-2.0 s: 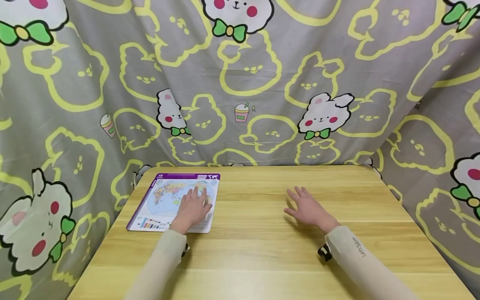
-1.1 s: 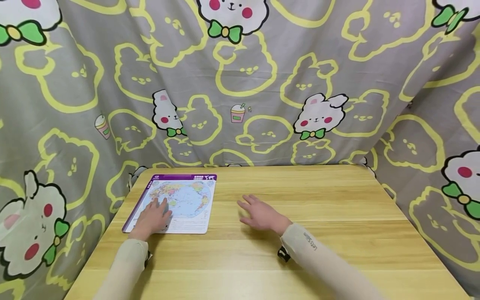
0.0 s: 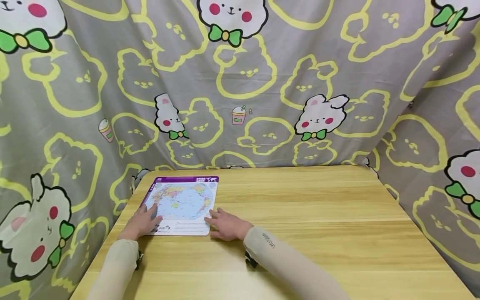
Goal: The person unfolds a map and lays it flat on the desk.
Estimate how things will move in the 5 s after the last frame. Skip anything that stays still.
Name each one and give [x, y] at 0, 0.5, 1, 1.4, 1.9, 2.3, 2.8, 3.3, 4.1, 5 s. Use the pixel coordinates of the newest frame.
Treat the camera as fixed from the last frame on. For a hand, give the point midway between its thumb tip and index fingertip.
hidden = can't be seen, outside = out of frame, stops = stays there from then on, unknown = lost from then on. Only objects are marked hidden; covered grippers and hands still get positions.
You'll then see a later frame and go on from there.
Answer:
folded world map with purple border: [176, 203] [176, 203] [176, 204] [176, 204] [180, 205] [187, 205] [193, 206] [197, 205] [203, 204] [213, 204]
left hand: [156, 213] [156, 213] [156, 214] [151, 216] [155, 218] [161, 219] [167, 220] [172, 221] [179, 222] [189, 224]
right hand: [206, 229] [203, 230] [200, 232] [195, 234] [200, 235] [206, 236] [212, 237] [217, 236] [224, 232] unknown

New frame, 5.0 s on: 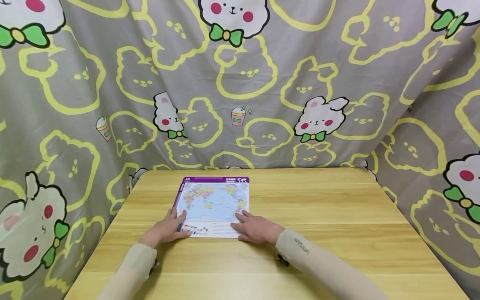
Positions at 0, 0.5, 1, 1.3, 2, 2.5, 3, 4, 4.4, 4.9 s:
folded world map with purple border: [211, 205] [217, 205] [223, 205] [228, 205] [237, 205] [245, 205] [251, 205] [258, 205] stops
left hand: [187, 225] [193, 223] [200, 223] [205, 223] [214, 222] [223, 223] [230, 223] [235, 224] [235, 226] [236, 228]

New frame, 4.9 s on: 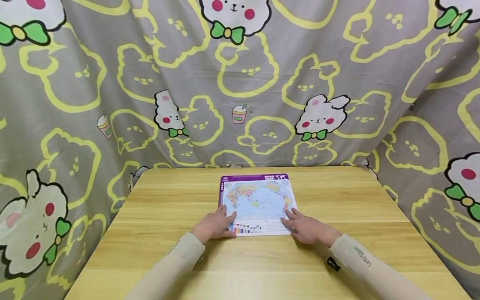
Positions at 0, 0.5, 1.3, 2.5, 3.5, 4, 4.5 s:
left hand: [236, 227] [238, 231] [242, 238] [244, 236] [235, 222] [235, 226] [237, 229]
right hand: [287, 228] [289, 223] [290, 218] [291, 217] [285, 221] [284, 217] [286, 213]

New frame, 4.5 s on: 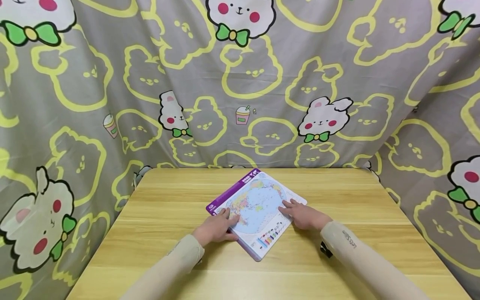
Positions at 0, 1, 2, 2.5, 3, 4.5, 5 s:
left hand: [239, 229] [238, 227] [231, 220] [232, 224] [233, 227] [232, 220] [232, 222]
right hand: [288, 214] [286, 213] [274, 237] [276, 232] [278, 225] [271, 242] [273, 240]

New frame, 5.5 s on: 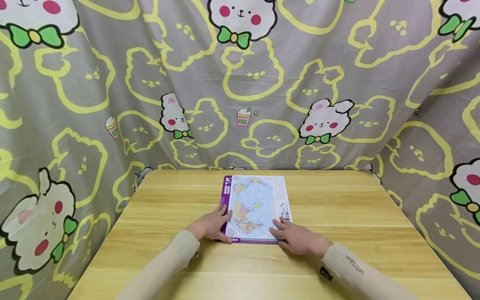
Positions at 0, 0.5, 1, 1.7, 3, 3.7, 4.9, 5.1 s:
right hand: [275, 238] [276, 234] [275, 234] [262, 233] [237, 234] [238, 236] [246, 223] [247, 222]

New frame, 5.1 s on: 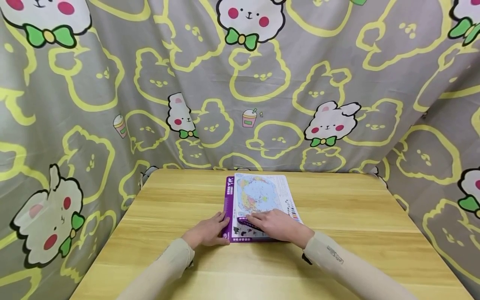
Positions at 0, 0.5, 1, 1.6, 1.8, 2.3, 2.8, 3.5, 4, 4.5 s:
folded world map with purple border: [262, 204] [264, 203] [267, 201] [272, 199] [274, 199] [278, 198] [280, 197] [283, 197] stops
right hand: [252, 222] [256, 220] [261, 219] [273, 214] [278, 213] [290, 209] [299, 207] [307, 206] [315, 203] [323, 203]

